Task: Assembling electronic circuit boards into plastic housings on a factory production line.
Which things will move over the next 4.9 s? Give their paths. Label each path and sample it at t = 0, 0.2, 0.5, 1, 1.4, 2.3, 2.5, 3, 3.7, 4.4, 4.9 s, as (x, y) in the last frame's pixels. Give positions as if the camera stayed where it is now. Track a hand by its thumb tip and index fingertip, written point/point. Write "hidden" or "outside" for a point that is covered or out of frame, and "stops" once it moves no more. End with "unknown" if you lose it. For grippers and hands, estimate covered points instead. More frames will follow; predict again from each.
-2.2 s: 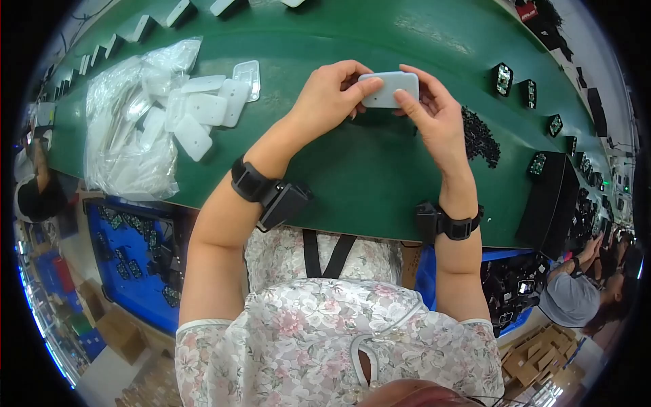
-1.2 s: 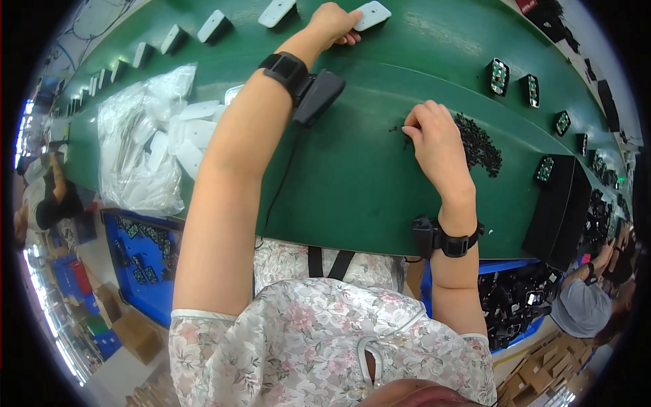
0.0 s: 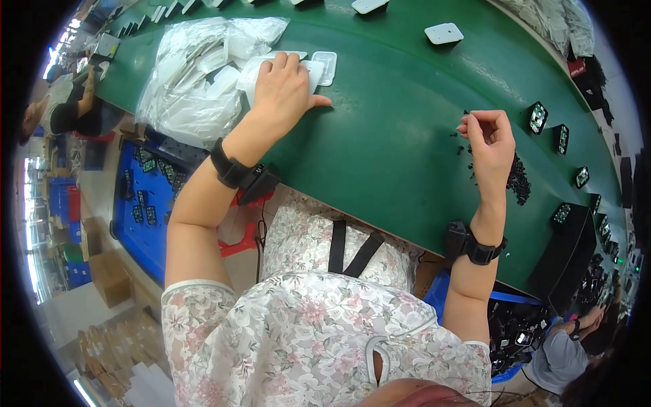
white plastic cover: (308, 73) (301, 50) (348, 56) (445, 111) (447, 112) (446, 126) (449, 123) (393, 99) (390, 74) stops
black housing with circuit board: (537, 118) (537, 118) (537, 118) (537, 118) (537, 118) (537, 118) (537, 118) (537, 118) (459, 79) (444, 91) (448, 94)
small black button: (466, 113) (460, 110) (458, 110) (450, 113) (441, 116) (437, 120) (436, 121) (391, 94) hidden hidden hidden
left hand: (322, 97)/(301, 70) (326, 80)/(299, 65) (351, 65)/(346, 61) (433, 112)/(432, 106) (431, 118)/(435, 113) (436, 125)/(432, 125) (430, 118)/(434, 117) (387, 77)/(390, 72) (430, 85)/(436, 66) (428, 95)/(440, 75) (432, 111)/(445, 77)
right hand: (470, 116)/(472, 115) (466, 114)/(466, 113) (465, 113)/(463, 112) (460, 120)/(458, 118) (448, 125)/(453, 125) (442, 131)/(452, 126) (443, 126)/(454, 124) (536, 114)/(527, 89) (461, 104)/(480, 75) (451, 106)/(455, 96) (453, 111)/(459, 105)

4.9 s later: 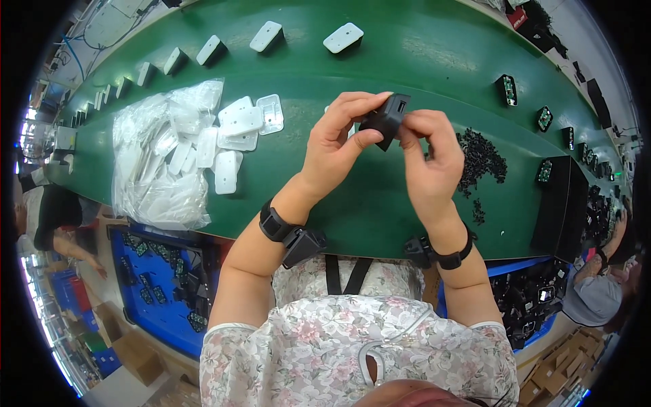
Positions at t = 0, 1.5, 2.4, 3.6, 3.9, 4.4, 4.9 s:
white plastic cover: (341, 120) (359, 117) (352, 130) (372, 121) (381, 65) (406, 47) (420, 75)
black housing with circuit board: (387, 120) (382, 106) (350, 118) (373, 109) (372, 68) (401, 54) (426, 81)
left hand: (379, 134)/(382, 96) (349, 120)/(354, 87) (326, 129)/(348, 104) (354, 128)/(351, 100) (368, 67)/(361, 65) (394, 44)/(389, 50) (405, 76)/(400, 76)
right hand: (400, 126)/(404, 119) (397, 112)/(399, 87) (375, 123)/(361, 104) (373, 104)/(363, 89) (445, 89)/(444, 75) (474, 108)/(480, 94) (416, 66)/(416, 55)

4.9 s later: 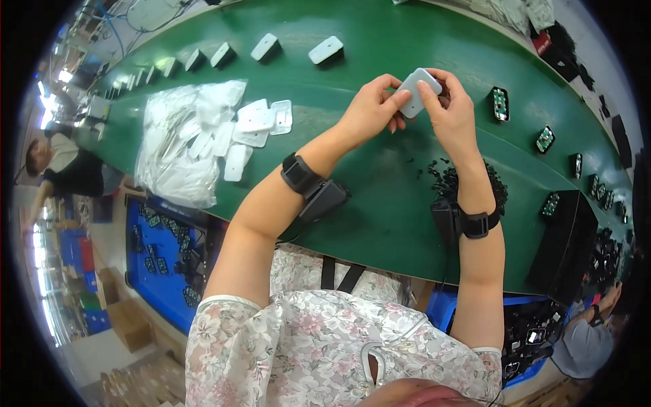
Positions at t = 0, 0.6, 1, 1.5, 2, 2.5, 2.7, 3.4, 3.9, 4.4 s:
white plastic cover: (417, 92) (385, 51) (375, 51) stops
black housing with circuit board: (424, 98) (381, 59) (371, 57) stops
white plastic cover: (257, 120) (257, 120) (257, 120) (258, 113) (261, 77) (392, 141) stops
small black button: hidden hidden hidden hidden (424, 127) (402, 144) (388, 151) (383, 145) (395, 143) (392, 149)
left hand: (410, 92)/(407, 93) (383, 48)/(382, 55) (387, 68)/(368, 61) (248, 120)/(257, 100) (261, 83)/(258, 87) (380, 140)/(391, 131) (373, 152)/(388, 146) (372, 147)/(380, 137) (380, 143)/(387, 141) (388, 155)/(393, 148)
right hand: (421, 83)/(424, 73) (467, 132)/(477, 117) (465, 171)/(471, 166) (481, 155)/(483, 156) (432, 132)/(429, 120) (413, 148)/(416, 127) (397, 154)/(402, 130) (392, 151)/(396, 150) (405, 150)/(409, 150) (400, 154)/(405, 154)

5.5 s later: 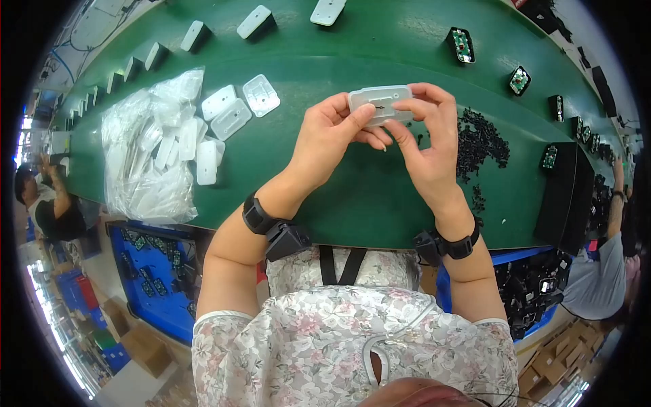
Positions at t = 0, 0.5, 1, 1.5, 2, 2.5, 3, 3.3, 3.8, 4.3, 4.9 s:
white plastic cover: (380, 105) (377, 105) (390, 124) (329, 102) (332, 95) (332, 109) (347, 108) (355, 107) (369, 107) (378, 112) (372, 20)
black housing with circuit board: (461, 45) (461, 45) (461, 45) (461, 45) (417, 39) (375, 89) (344, 103) (344, 101) (373, 89) (379, 120) (365, 29)
small black button: (380, 107) (377, 111) (352, 102) (332, 95) (344, 95) hidden hidden hidden hidden hidden hidden
left hand: (370, 106)/(378, 105) (371, 106)/(378, 105) (381, 126)/(383, 125) (324, 79)/(327, 79) (349, 112)/(335, 83) (332, 95)/(354, 63) (323, 108)/(349, 88) (329, 111)/(349, 81) (376, 89)/(371, 91) (369, 97)/(365, 100) (354, 16)/(348, 26)
right hand: (393, 120)/(401, 104) (386, 123)/(388, 109) (390, 129)/(399, 116) (416, 69)/(425, 56) (416, 32)/(423, 20) (391, 95)/(389, 71) (367, 111)/(360, 89) (369, 100)/(361, 80) (398, 83)/(389, 78) (389, 104)/(386, 88) (469, 115)/(480, 105)

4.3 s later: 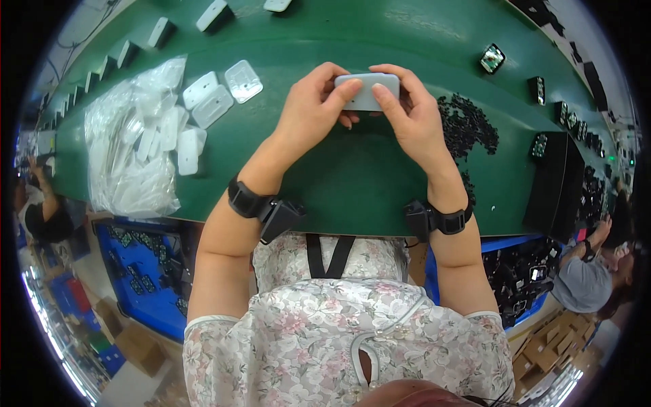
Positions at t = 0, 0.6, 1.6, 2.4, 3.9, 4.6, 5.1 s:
white plastic cover: (367, 92) (350, 5) (313, 0) stops
black housing with circuit board: (368, 102) (347, 15) (318, 8) stops
white plastic cover: (243, 81) (243, 81) (246, 78) (323, 84) (371, 81) (380, 82) (382, 94)
small black button: hidden hidden hidden (394, 85) (374, 88) (371, 92) (368, 90)
left hand: (357, 81)/(352, 84) (343, 1)/(338, 12) (243, 70)/(245, 49) (324, 72)/(324, 60) (359, 95)/(360, 86) (372, 99)/(368, 95) (373, 100)/(371, 99)
right hand: (378, 87)/(374, 72) (459, 102)/(470, 92) (457, 93)/(460, 94) (410, 82)/(407, 84) (385, 96)/(389, 97) (382, 95)/(389, 95) (385, 103)/(398, 88)

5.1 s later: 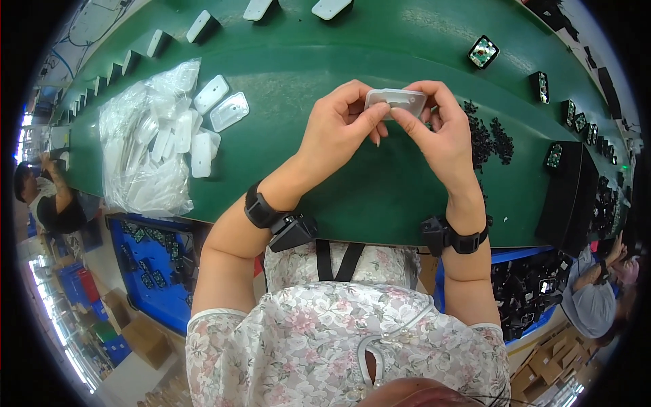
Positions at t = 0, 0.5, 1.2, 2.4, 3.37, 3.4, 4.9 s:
white plastic cover: (395, 103) (389, 99) (315, 81) (315, 81) (358, 86) (356, 86) (395, 82)
black housing with circuit board: (483, 52) (483, 52) (401, 47) (378, 125) (361, 67) (355, 72) (405, 67)
small black button: (381, 97) (377, 94) hidden (316, 84) hidden hidden hidden
left hand: (385, 107)/(383, 107) (357, 83)/(363, 78) (367, 75)/(363, 43) (382, 126)/(403, 91) (342, 89)/(353, 40) (336, 84)/(348, 38) (390, 72)/(383, 62)
right hand: (398, 111)/(411, 95) (402, 101)/(410, 96) (414, 72)/(439, 41) (402, 116)/(390, 65) (390, 75)/(389, 47) (385, 80)/(382, 51) (407, 86)/(406, 61)

